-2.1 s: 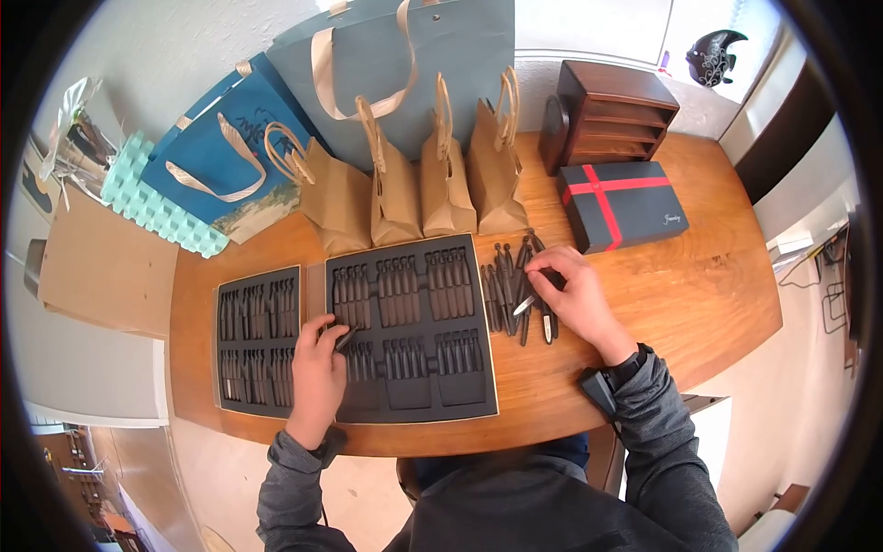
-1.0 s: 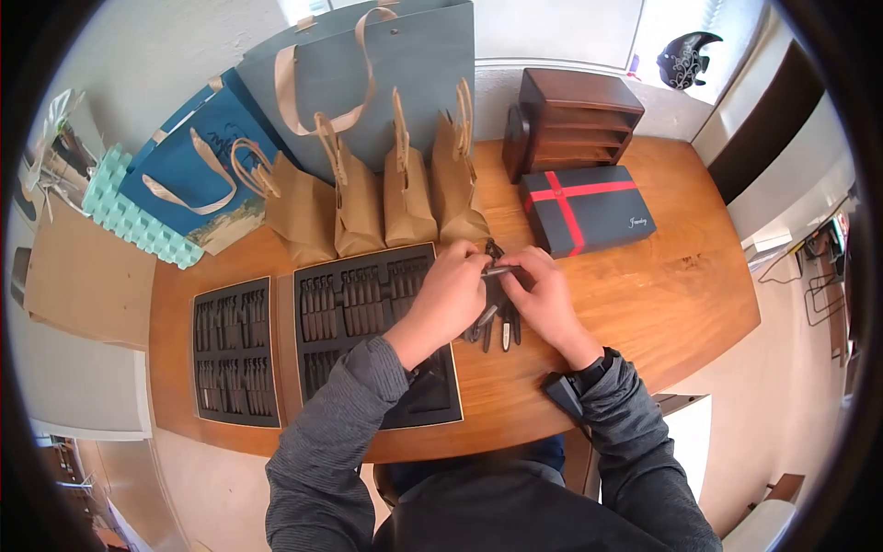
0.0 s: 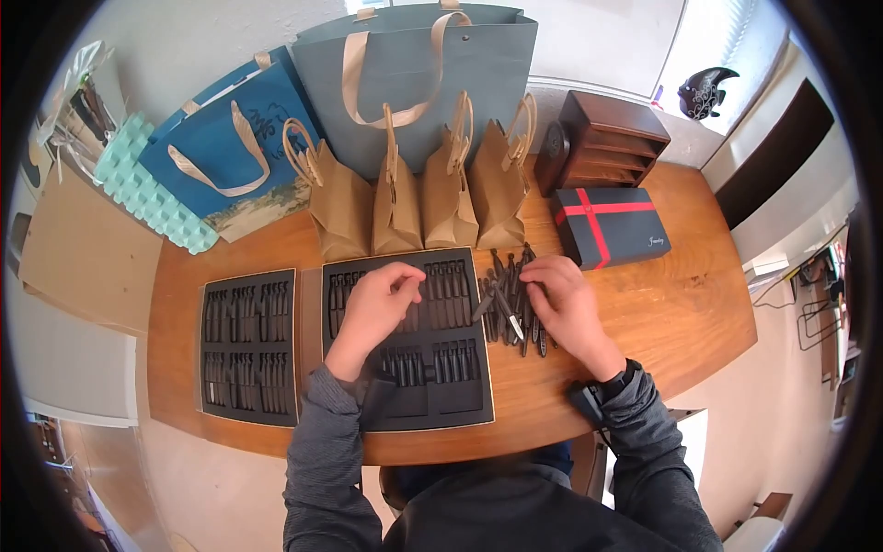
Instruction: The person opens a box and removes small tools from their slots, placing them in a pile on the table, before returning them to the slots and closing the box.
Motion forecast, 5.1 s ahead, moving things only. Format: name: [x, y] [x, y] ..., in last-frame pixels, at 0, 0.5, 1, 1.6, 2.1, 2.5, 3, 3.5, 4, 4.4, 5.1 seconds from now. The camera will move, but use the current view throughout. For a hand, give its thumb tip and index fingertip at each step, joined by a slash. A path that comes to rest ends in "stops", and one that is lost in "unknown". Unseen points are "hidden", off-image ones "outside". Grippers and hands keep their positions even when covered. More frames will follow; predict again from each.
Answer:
bunch of slim dark metal tools: [447, 299] [447, 299] [447, 299] [447, 299] [447, 299] [445, 299] [444, 297] [461, 288] [460, 286] [463, 287] [470, 304]
slim dark metal tool: hidden hidden hidden hidden hidden hidden [419, 304] [413, 296] [413, 296] [413, 296] [434, 278]
left hand: [414, 282]/[420, 279] [412, 287]/[418, 281] [412, 290]/[417, 283] [415, 294]/[418, 287] [413, 294]/[417, 285] [414, 295]/[418, 285] [422, 312]/[438, 283] [421, 299]/[426, 288] stops
right hand: [533, 287]/[528, 277] [492, 307]/[485, 291] [483, 291]/[480, 281] [489, 312]/[483, 308] [494, 331]/[477, 321] [471, 334]/[457, 322] [448, 315]/[449, 302] [491, 310]/[479, 304] [482, 331]/[483, 323] [485, 323]/[467, 305] [482, 316]/[474, 305]

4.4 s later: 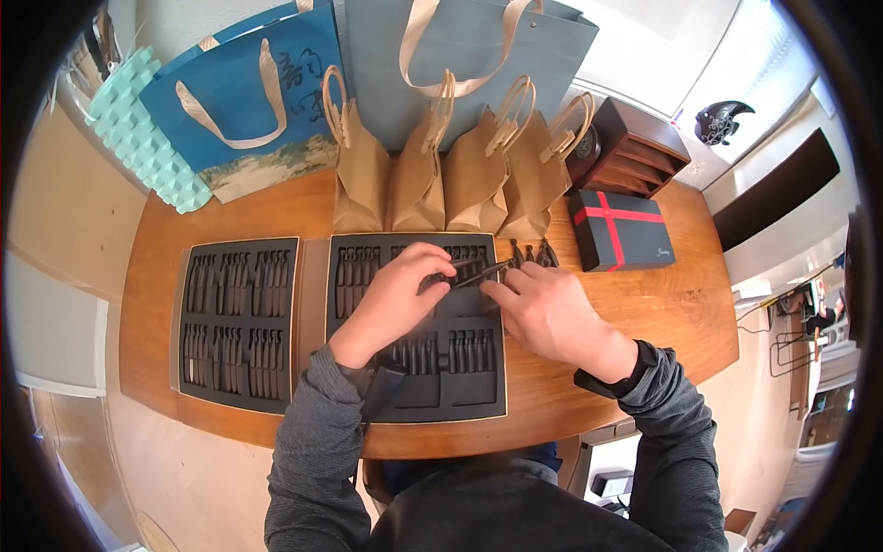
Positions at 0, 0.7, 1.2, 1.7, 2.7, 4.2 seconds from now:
bunch of slim dark metal tools: [480, 275] [482, 293] [499, 280] [507, 273] [507, 273] hidden
slim dark metal tool: [436, 279] [460, 262] [458, 264] [460, 266] [531, 303] hidden
left hand: [444, 288]/[450, 271] [444, 290]/[450, 272] [444, 290]/[451, 272] [452, 278]/[460, 268] [531, 324]/[543, 301] [336, 289]/[326, 260]
right hand: [510, 314]/[495, 293] [503, 306]/[497, 294] [528, 298]/[519, 289] [569, 280]/[562, 270] [578, 288]/[572, 283] [539, 304]/[538, 293]

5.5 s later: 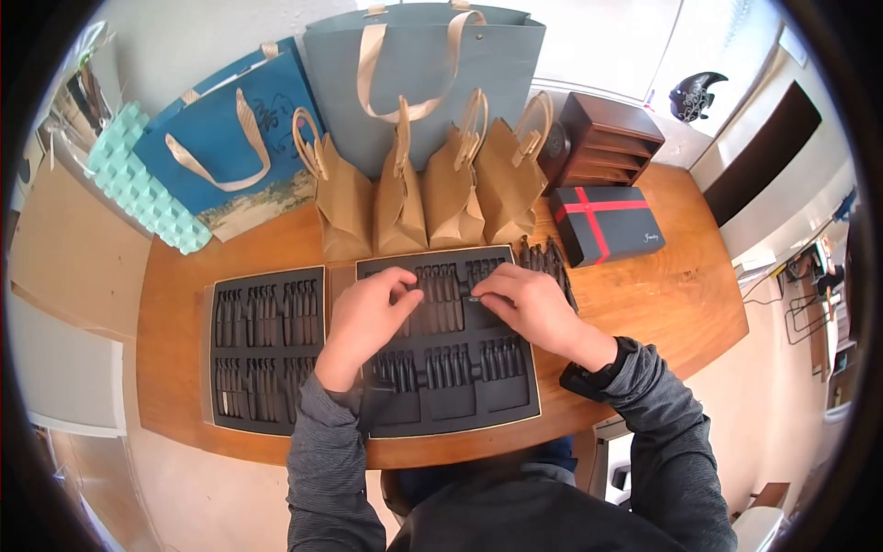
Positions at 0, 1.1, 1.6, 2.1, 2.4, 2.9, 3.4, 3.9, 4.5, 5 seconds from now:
bunch of slim dark metal tools: [439, 301] [423, 299] [426, 300] [424, 289] [438, 305] [533, 272] [534, 273] hidden hidden hidden
slim dark metal tool: hidden hidden hidden hidden hidden [457, 306] [457, 306] [457, 307] [456, 290] [531, 254]
left hand: [417, 295]/[410, 281] [419, 306]/[410, 291] [412, 298]/[405, 286] [398, 288]/[396, 274] [399, 288]/[394, 272] [405, 292]/[401, 281] stops
right hand: [489, 302]/[482, 294] [460, 332]/[452, 326] [451, 321]/[433, 298] [439, 309]/[421, 296] [454, 305]/[434, 288] [542, 283]/[530, 264] [546, 301]/[539, 288] [483, 306]/[452, 294] [471, 303]/[456, 298] [541, 266]/[535, 257]

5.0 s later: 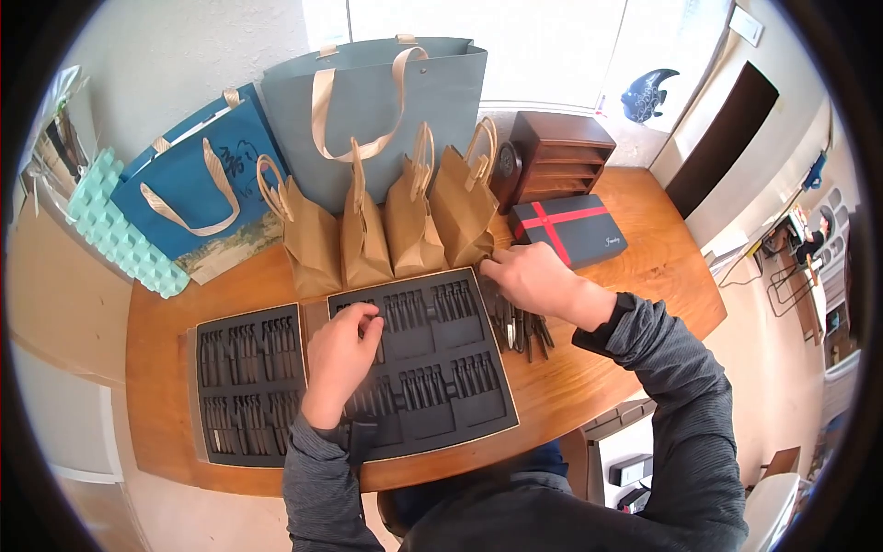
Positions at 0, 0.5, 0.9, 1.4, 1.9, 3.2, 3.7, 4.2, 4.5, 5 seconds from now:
left hand: [377, 321]/[372, 313] [346, 312]/[343, 305] [320, 312]/[315, 309] [338, 322]/[330, 315] stops
right hand: [503, 283]/[496, 275] [521, 285]/[511, 282] [438, 329]/[425, 323] [515, 290]/[498, 287] [506, 292]/[504, 289] [407, 324]/[400, 316] [401, 322]/[395, 318] [403, 323]/[398, 320] [399, 318]/[392, 317] [397, 318]/[395, 314]

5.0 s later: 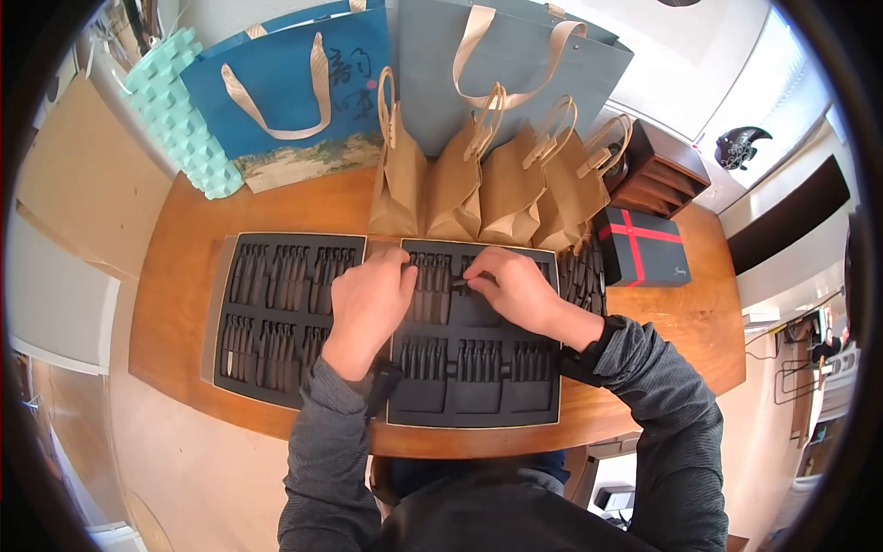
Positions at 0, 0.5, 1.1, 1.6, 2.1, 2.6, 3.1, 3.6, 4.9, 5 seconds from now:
bunch of slim dark metal tools: [430, 290] [430, 290] [430, 290] [430, 292] [417, 276] [429, 281] [444, 301] [451, 291] [586, 273] [587, 277]
slim dark metal tool: hidden hidden hidden hidden hidden hidden [414, 265] [414, 264] [523, 311] [523, 311]
left hand: [411, 269]/[400, 262] [409, 269]/[401, 261] [409, 268]/[400, 262] [409, 269]/[400, 262] [394, 263]/[394, 251] [406, 269]/[400, 256] [409, 278]/[400, 260] [408, 278]/[397, 267] [517, 311]/[518, 295] [513, 306]/[524, 294]
right hand: [475, 283]/[473, 277] [473, 289]/[464, 284] [463, 326]/[463, 320] [452, 327]/[449, 321] [429, 308]/[416, 293] [442, 290]/[435, 271] [464, 312]/[457, 305] [476, 305]/[476, 295] [598, 303]/[589, 293] [603, 307]/[590, 294]

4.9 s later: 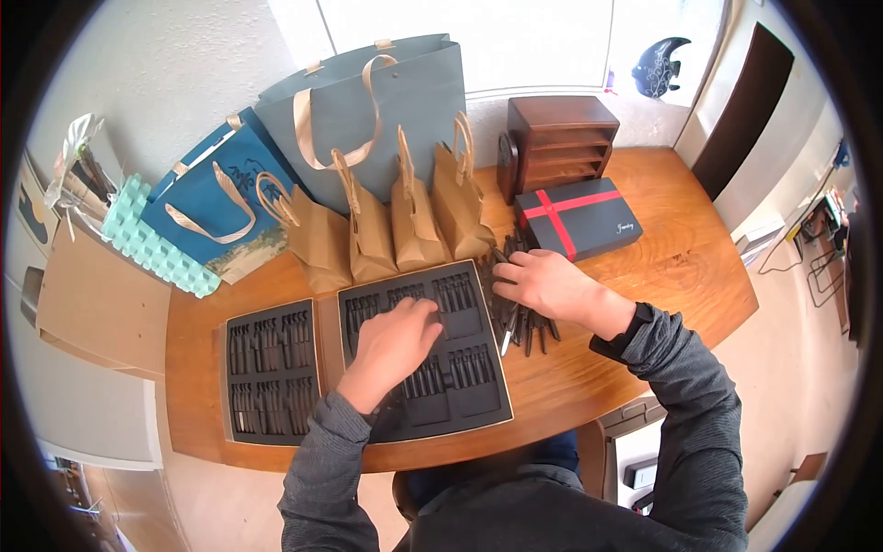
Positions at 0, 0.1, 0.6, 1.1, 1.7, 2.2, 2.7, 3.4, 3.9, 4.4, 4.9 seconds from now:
slim dark metal tool: [440, 324] [442, 324] [445, 325] [445, 322] [444, 321] [498, 290] hidden hidden hidden hidden hidden
left hand: [432, 326]/[433, 312] [430, 322]/[440, 309] [427, 315]/[445, 309] [427, 313]/[445, 310] [433, 312]/[443, 305] [484, 288]/[493, 278] outside outside [337, 398]/[333, 386] [358, 401]/[344, 405] [302, 349]/[289, 345]
right hand: [519, 295]/[506, 288] [524, 297]/[506, 289] [555, 295]/[535, 278] [553, 293]/[539, 279] [539, 294]/[535, 292] [525, 286]/[522, 283] [529, 283]/[526, 279] [526, 286]/[521, 281] [502, 292]/[486, 284] [500, 298]/[485, 289] [491, 291]/[478, 284]

